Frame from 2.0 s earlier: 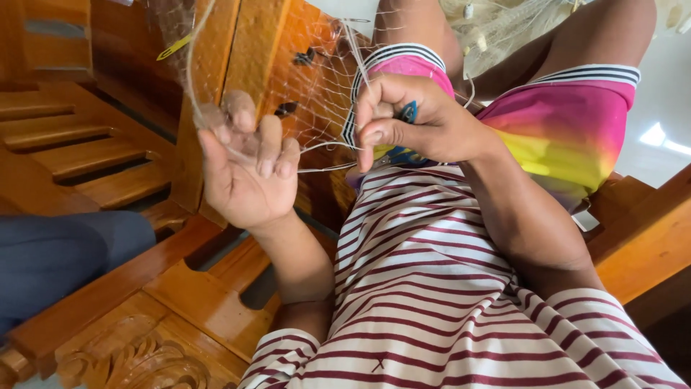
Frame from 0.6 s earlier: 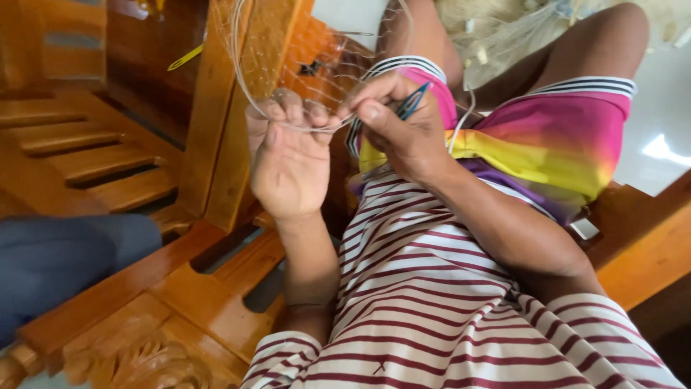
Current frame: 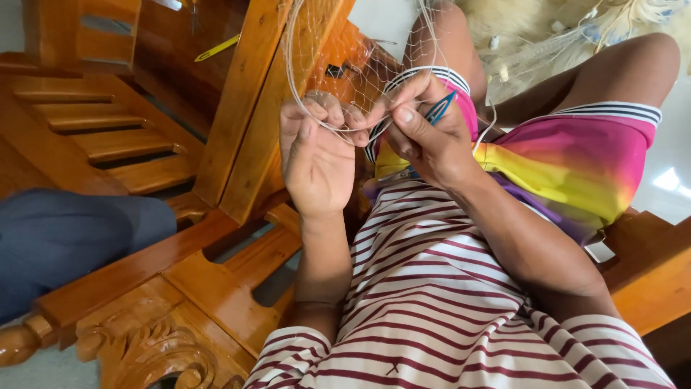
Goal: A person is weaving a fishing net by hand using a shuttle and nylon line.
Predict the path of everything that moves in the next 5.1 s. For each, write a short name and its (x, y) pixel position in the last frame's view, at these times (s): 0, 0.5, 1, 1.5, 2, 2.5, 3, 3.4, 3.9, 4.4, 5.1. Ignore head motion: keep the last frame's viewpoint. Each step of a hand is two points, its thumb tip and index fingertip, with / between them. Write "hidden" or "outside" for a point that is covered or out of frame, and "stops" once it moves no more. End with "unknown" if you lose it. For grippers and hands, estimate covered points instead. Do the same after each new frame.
blue netting shuttle: (436, 111) (438, 113) (434, 115) (453, 104) (459, 107) (452, 123) (455, 121) (453, 112) (439, 127) (405, 111) (367, 124)
nylon fishing net with white edge cord: (345, 70) (345, 72) (341, 78) (355, 59) (364, 52) (361, 60) (368, 64) (367, 60) (365, 71) (329, 79) (305, 63)
left hand: (313, 125)/(320, 120) (321, 127)/(324, 122) (318, 128)/(325, 124) (322, 112)/(322, 104) (322, 111)/(320, 102) (371, 135)/(325, 108) (359, 133)/(315, 106) (357, 128)/(312, 102) (358, 143)/(316, 117) (321, 150)/(274, 123) (302, 133)/(251, 109)
right hand: (398, 113)/(401, 109) (428, 111)/(420, 117) (422, 112)/(419, 112) (423, 100)/(421, 99) (424, 103)/(421, 101) (417, 121)/(412, 118) (413, 116)/(394, 118) (412, 109)/(390, 111) (387, 143)/(385, 135) (410, 127)/(372, 119) (376, 127)/(377, 120)

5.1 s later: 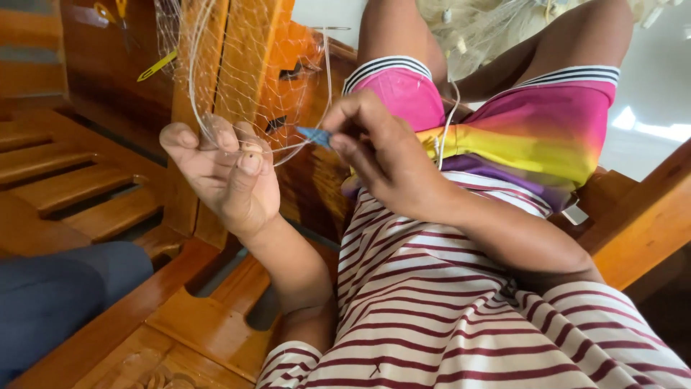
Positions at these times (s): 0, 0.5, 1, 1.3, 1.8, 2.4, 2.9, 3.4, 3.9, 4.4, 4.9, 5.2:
blue netting shuttle: (322, 138) (303, 70) (349, 84) (369, 90) (391, 81) (367, 97) (340, 116) (421, 133) (412, 135) (408, 135) (421, 126) (548, 242)
nylon fishing net with white edge cord: (243, 81) (226, 35) (241, 31) (244, 37) (240, 44) (261, 47) (253, 50) (346, 39) (358, 11) (325, 47) (329, 48) (273, 28)
left hand: (255, 157)/(193, 141) (253, 117)/(185, 106) (255, 122)/(207, 90) (240, 121)/(223, 55) (278, 120)/(275, 108) (299, 139)/(298, 133) (307, 167)/(298, 142) (327, 135)/(343, 119) (333, 97)/(352, 87) (332, 131)/(336, 122) (335, 121)/(333, 109) (309, 116)/(305, 109)
right hand: (332, 139)/(332, 132) (304, 86)/(278, 49) (451, 35)/(473, 1) (325, 103)/(322, 94) (358, 100)/(349, 81) (409, 142)/(403, 140) (331, 113)/(344, 112) (389, 157)/(373, 157) (384, 121)/(376, 102) (386, 129)/(382, 127) (388, 126)/(386, 129) (494, 235)/(432, 200)

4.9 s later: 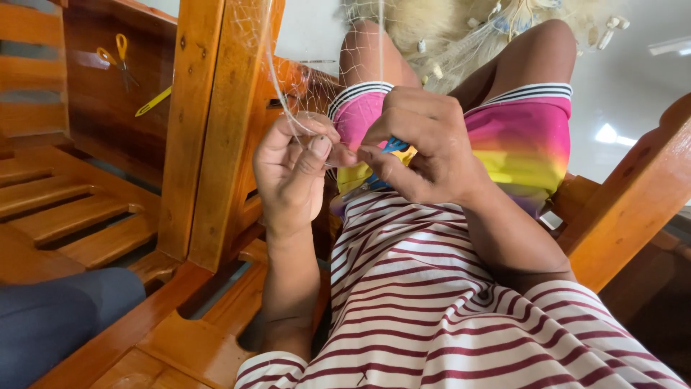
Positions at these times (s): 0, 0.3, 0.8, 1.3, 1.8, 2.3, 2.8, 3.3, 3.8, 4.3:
blue netting shuttle: (397, 144) (503, 233) (399, 171) (400, 149) (467, 205) (463, 219) (466, 211) (477, 201) (413, 162) (344, 119)
nylon fishing net with white edge cord: (313, 81) (265, 67) (251, 80) (291, 93) (330, 123) (345, 120) (351, 111) (342, 92) (310, 92) (267, 61)
left hand: (322, 143)/(320, 133) (299, 139)/(295, 134) (281, 154)/(276, 146) (346, 159)/(338, 162) (397, 188)/(386, 189) (398, 188)/(387, 187) (392, 176)/(386, 164) (375, 178)/(379, 169) (338, 157)/(350, 176) (290, 119)/(313, 142)
right hand: (368, 144)/(367, 148) (460, 232)/(404, 204) (348, 176)/(328, 175) (390, 141)/(368, 149) (436, 191)/(419, 187) (447, 201)/(418, 185) (441, 192)/(418, 178) (440, 186)/(431, 181) (452, 169)/(402, 131) (355, 116)/(343, 109)

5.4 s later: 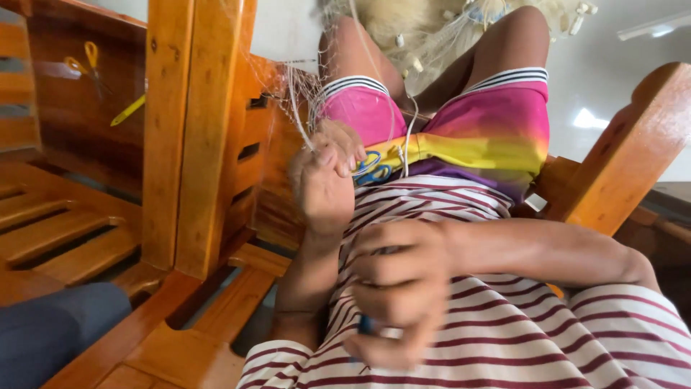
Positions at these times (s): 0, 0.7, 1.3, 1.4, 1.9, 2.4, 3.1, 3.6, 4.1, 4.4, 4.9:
blue netting shuttle: (367, 322) (431, 290) (436, 258) (443, 271) (399, 216) (384, 181) (365, 136) (332, 147) (515, 138) (390, 183) (335, 155)
nylon fishing net with white edge cord: (313, 86) (357, 102) (288, 77) (264, 63) (252, 37) (250, 75) (253, 94) (273, 86) (236, 37) (239, 47) (260, 83)
left hand: (330, 153)/(342, 177) (361, 179)/(363, 201) (271, 126)/(299, 151) (257, 98)/(291, 133) (293, 97)/(299, 104) (283, 137)/(291, 146) (312, 176)/(328, 182) (281, 164)/(296, 158) (273, 117)/(278, 126) (304, 137)/(276, 132) (309, 204)/(295, 174)
right hand: (354, 313)/(343, 316) (439, 282)/(389, 277) (429, 233)/(384, 233) (425, 252)/(369, 252) (372, 195)/(347, 207) (398, 132)/(375, 128) (356, 137)/(345, 134) (324, 160)/(327, 144) (480, 132)/(471, 103) (376, 216)/(360, 195) (332, 150)/(340, 146)

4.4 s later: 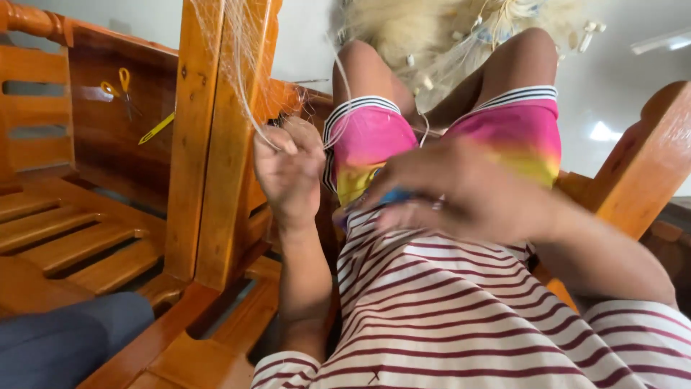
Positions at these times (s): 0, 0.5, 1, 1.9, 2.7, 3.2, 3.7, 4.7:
blue netting shuttle: (397, 197) (346, 171) (388, 197) hidden (352, 158) (395, 237) (389, 238) (408, 230)
nylon fishing net with white edge cord: (259, 76) (277, 107) (299, 116) (269, 100) (264, 106) (299, 116) (295, 121) (300, 123)
left hand: (317, 154)/(291, 150) (322, 217)/(308, 188) (343, 208)/(336, 196) (332, 159)/(303, 159) (321, 171)/(305, 168) (333, 181)/(318, 182) (332, 177)/(316, 180) (334, 173)/(320, 174)
right hand: (384, 227)/(370, 208) (343, 166)/(351, 162) (383, 223)/(361, 216) (344, 141)/(339, 131) (338, 157)/(341, 142) (356, 297)/(341, 304) (381, 213)/(360, 208) (397, 205)/(378, 212)

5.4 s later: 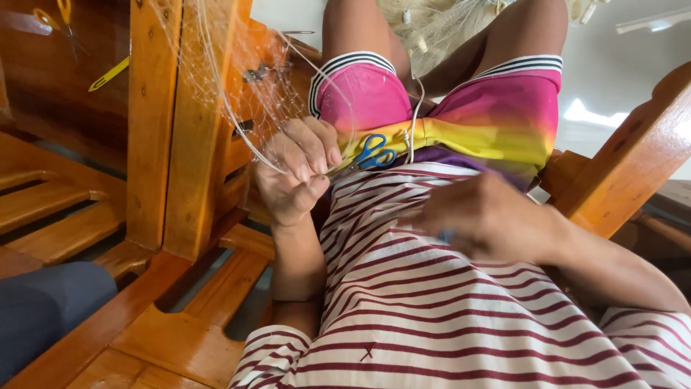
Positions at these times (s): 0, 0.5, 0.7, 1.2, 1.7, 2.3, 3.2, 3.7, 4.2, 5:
blue netting shuttle: (444, 234) (455, 161) (461, 142) (459, 219) (416, 205) (370, 190) (441, 270) (445, 144) (433, 227) hidden
nylon fishing net with white edge cord: (265, 97) (235, 75) (252, 65) (271, 60) (291, 68) (297, 94) (275, 71) (310, 60) (296, 69) (290, 69)
left hand: (325, 179)/(306, 179) (287, 155)/(263, 152) (295, 141)/(269, 132) (310, 180)/(276, 145) (348, 179)/(315, 163) (350, 192)/(316, 176) (306, 172)/(257, 164) (343, 133)/(317, 104) (324, 140)/(329, 138) (305, 124)/(301, 116)
right hand: (424, 226)/(410, 240) (422, 169)/(400, 166) (422, 145)/(405, 149) (434, 224)/(405, 224) (475, 232)/(419, 202) (388, 202)/(376, 187) (412, 248)/(382, 247) (399, 140)/(384, 145) (404, 208)/(384, 206) (415, 158)/(390, 150)

